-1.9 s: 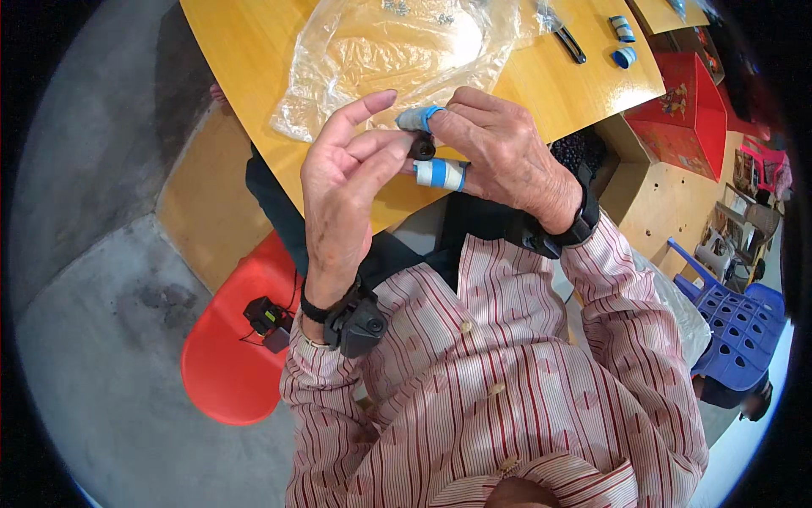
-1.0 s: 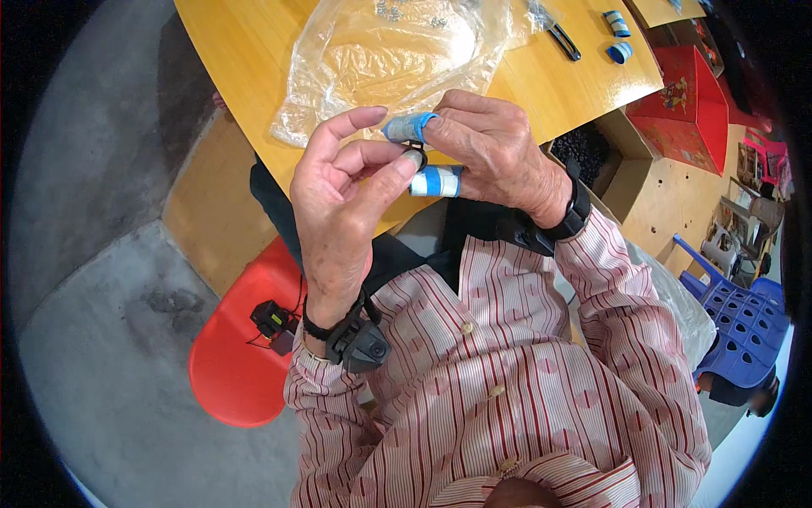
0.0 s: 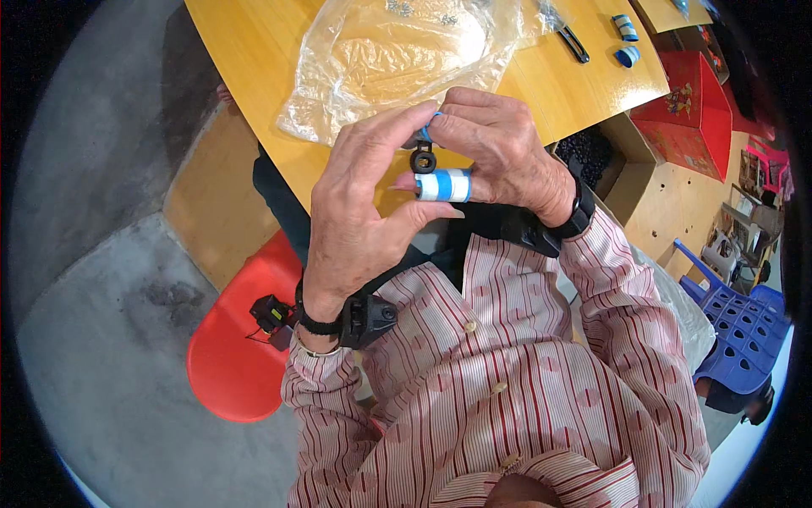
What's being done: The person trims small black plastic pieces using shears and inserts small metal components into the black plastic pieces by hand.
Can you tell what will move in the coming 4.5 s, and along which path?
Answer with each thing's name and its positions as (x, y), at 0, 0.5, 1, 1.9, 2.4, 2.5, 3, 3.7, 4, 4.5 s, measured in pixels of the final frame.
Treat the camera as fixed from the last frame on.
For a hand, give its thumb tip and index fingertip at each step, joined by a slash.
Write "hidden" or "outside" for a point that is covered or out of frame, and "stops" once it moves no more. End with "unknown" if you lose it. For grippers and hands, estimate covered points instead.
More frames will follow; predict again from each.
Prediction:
black plastic round cord-lock body: (422, 161) (419, 169) (415, 172) (418, 169) (417, 168) (416, 168) (405, 159) (390, 138) (371, 133) (365, 122)
left hand: (449, 203)/(423, 106) (443, 209)/(426, 123) (439, 209)/(432, 130) (429, 204)/(398, 133) (406, 178)/(399, 167) (406, 175)/(399, 165) (402, 169)/(398, 153) (382, 142)/(386, 126) (365, 137)/(368, 122) (359, 126)/(359, 115)
right hand: (413, 186)/(426, 141) (412, 194)/(432, 149) (411, 194)/(425, 153) (415, 184)/(424, 147) (421, 177)/(414, 142) (422, 175)/(418, 140) (416, 196)/(403, 138) (442, 101)/(417, 97) (437, 100)/(419, 87) (448, 100)/(430, 73)

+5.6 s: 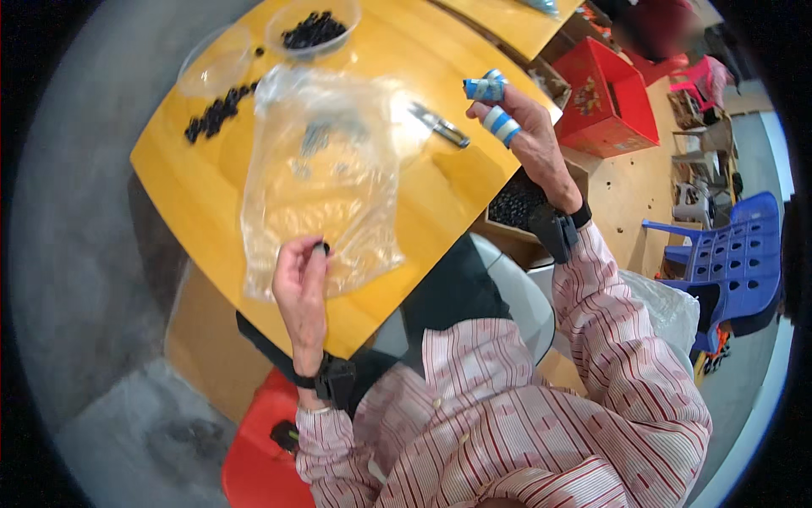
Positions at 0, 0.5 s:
left hand: (318, 250)/(318, 239) (326, 267)/(321, 259)
right hand: (481, 109)/(468, 89) (524, 7)/outside

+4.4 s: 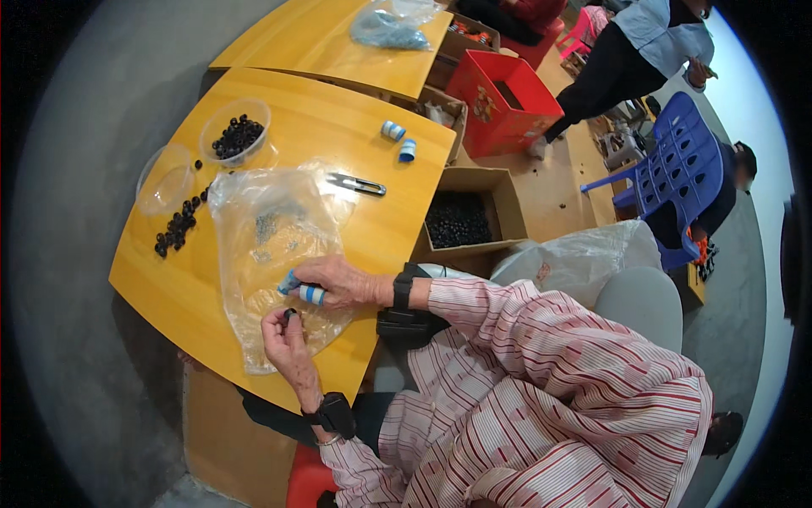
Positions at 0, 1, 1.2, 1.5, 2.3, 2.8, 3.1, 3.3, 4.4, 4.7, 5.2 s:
black plastic round cord-lock body: (289, 312) (300, 305) (301, 304) (303, 303) (310, 305) (293, 306) (286, 309) (284, 311) hidden hidden (289, 309)
left hand: (293, 316)/(287, 311) (303, 312)/(295, 306) (304, 323)/(290, 314) (308, 308)/(299, 300) (314, 308)/(305, 303) (296, 310)/(289, 301) (286, 313)/(281, 303) (283, 315)/(280, 305) (276, 316)/(274, 308) (288, 313)/(281, 309) (295, 313)/(285, 305)
right hand: (299, 296)/(296, 286) (330, 385)/(296, 386) (286, 342)/(256, 346) (205, 198)/(191, 198) (211, 189)/(189, 196) (261, 269)/(237, 264) (294, 299)/(273, 285) (288, 303)/(270, 290) (307, 312)/(290, 310) (310, 312)/(291, 310) (216, 237)/(190, 234)

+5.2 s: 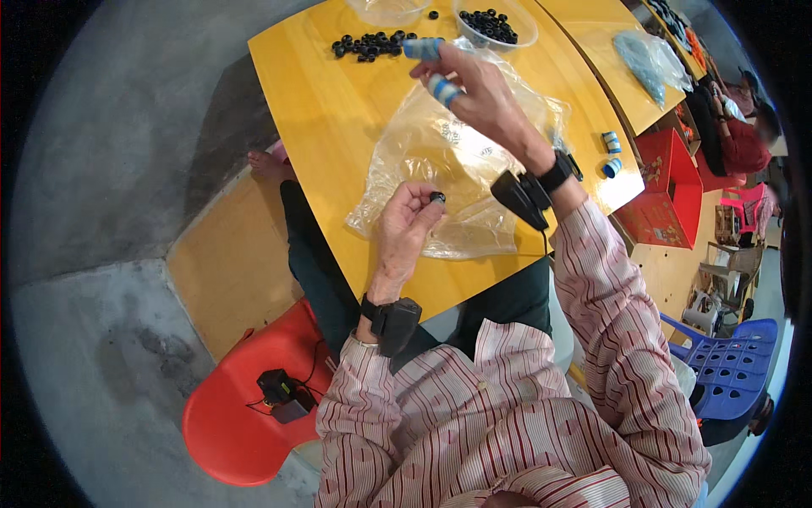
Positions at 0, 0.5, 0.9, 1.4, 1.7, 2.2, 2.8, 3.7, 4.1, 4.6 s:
black plastic round cord-lock body: (438, 197) (450, 201) (450, 202) (443, 200) (434, 195) (450, 217) (456, 220) (462, 230) (469, 243) (469, 250)
small black plastic plunger insert: hidden hidden hidden hidden (465, 181) (469, 206) (468, 211) (469, 225) (468, 232) (467, 235)
left hand: (440, 205)/(436, 190) (452, 212)/(446, 196) (451, 213)/(447, 198) (447, 206)/(443, 191) (436, 202)/(431, 188) (449, 228)/(443, 209) (457, 232)/(450, 209) (465, 239)/(462, 223) (464, 247)/(465, 232) (456, 248)/(459, 233)
right hand: (437, 80)/(415, 54) (384, 55)/(363, 46) (377, 64)/(352, 56) (436, 111)/(418, 81) (478, 179)/(471, 148) (480, 208)/(474, 164) (478, 217)/(471, 172) (483, 233)/(481, 215) (490, 234)/(482, 211) (480, 263)/(473, 217)

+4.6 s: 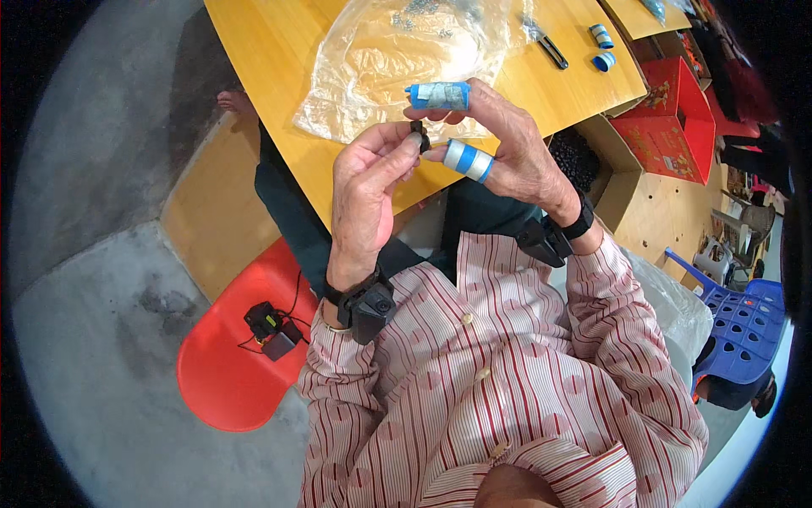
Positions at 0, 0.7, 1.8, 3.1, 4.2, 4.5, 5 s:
black plastic round cord-lock body: (422, 144) (430, 145) (458, 150) (450, 156) (438, 141) (434, 136) (428, 129)
small black plastic plunger insert: (417, 127) (428, 130) hidden hidden (438, 128) (433, 125) (426, 118)
left hand: (406, 143)/(414, 129) (417, 139)/(425, 133) (453, 139)/(451, 142) (443, 164)/(440, 142) (436, 146)/(431, 128) (431, 144)/(425, 127) (421, 129)/(422, 120)
right hand: (436, 157)/(419, 103) (432, 160)/(431, 113) (453, 151)/(457, 126) (445, 152)/(441, 134) (440, 134)/(431, 108) (436, 130)/(427, 104) (440, 131)/(429, 101)

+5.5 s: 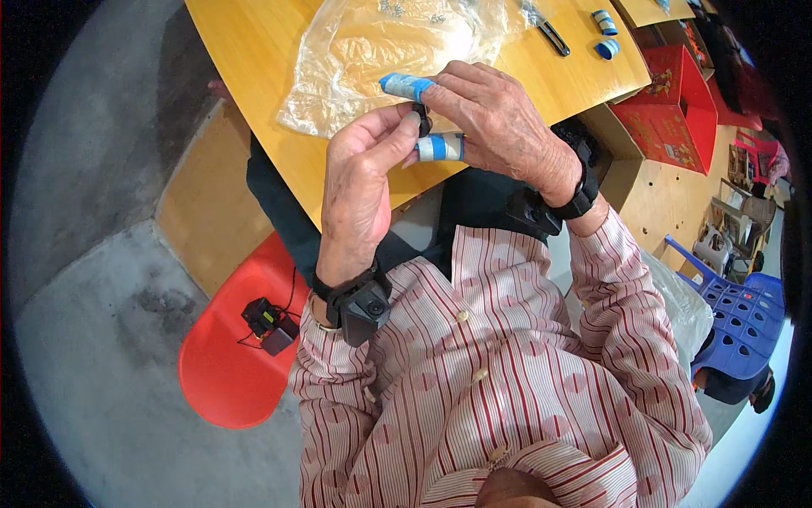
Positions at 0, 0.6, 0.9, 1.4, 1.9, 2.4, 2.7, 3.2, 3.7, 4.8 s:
black plastic round cord-lock body: (424, 126) (427, 133) (429, 135) (434, 137) (436, 141) (437, 144) (437, 144) (435, 142) (439, 143) (439, 163)
small black plastic plunger insert: (419, 109) hidden hidden hidden hidden (436, 130) (435, 130) hidden hidden (440, 151)
left hand: (409, 116)/(419, 107) (421, 132)/(426, 118) (425, 134)/(429, 124) (422, 126)/(432, 128) (424, 131)/(439, 133) (430, 145)/(439, 142) (430, 142)/(436, 140) (428, 138)/(435, 141) (430, 134)/(436, 139) (426, 152)/(438, 156)
right hand: (433, 131)/(421, 97) (432, 138)/(423, 106) (436, 141)/(424, 113) (435, 141)/(431, 115) (440, 149)/(438, 116) (436, 154)/(432, 117) (435, 154)/(431, 119) (433, 155)/(430, 121) (442, 150)/(444, 122) (436, 171)/(443, 139)

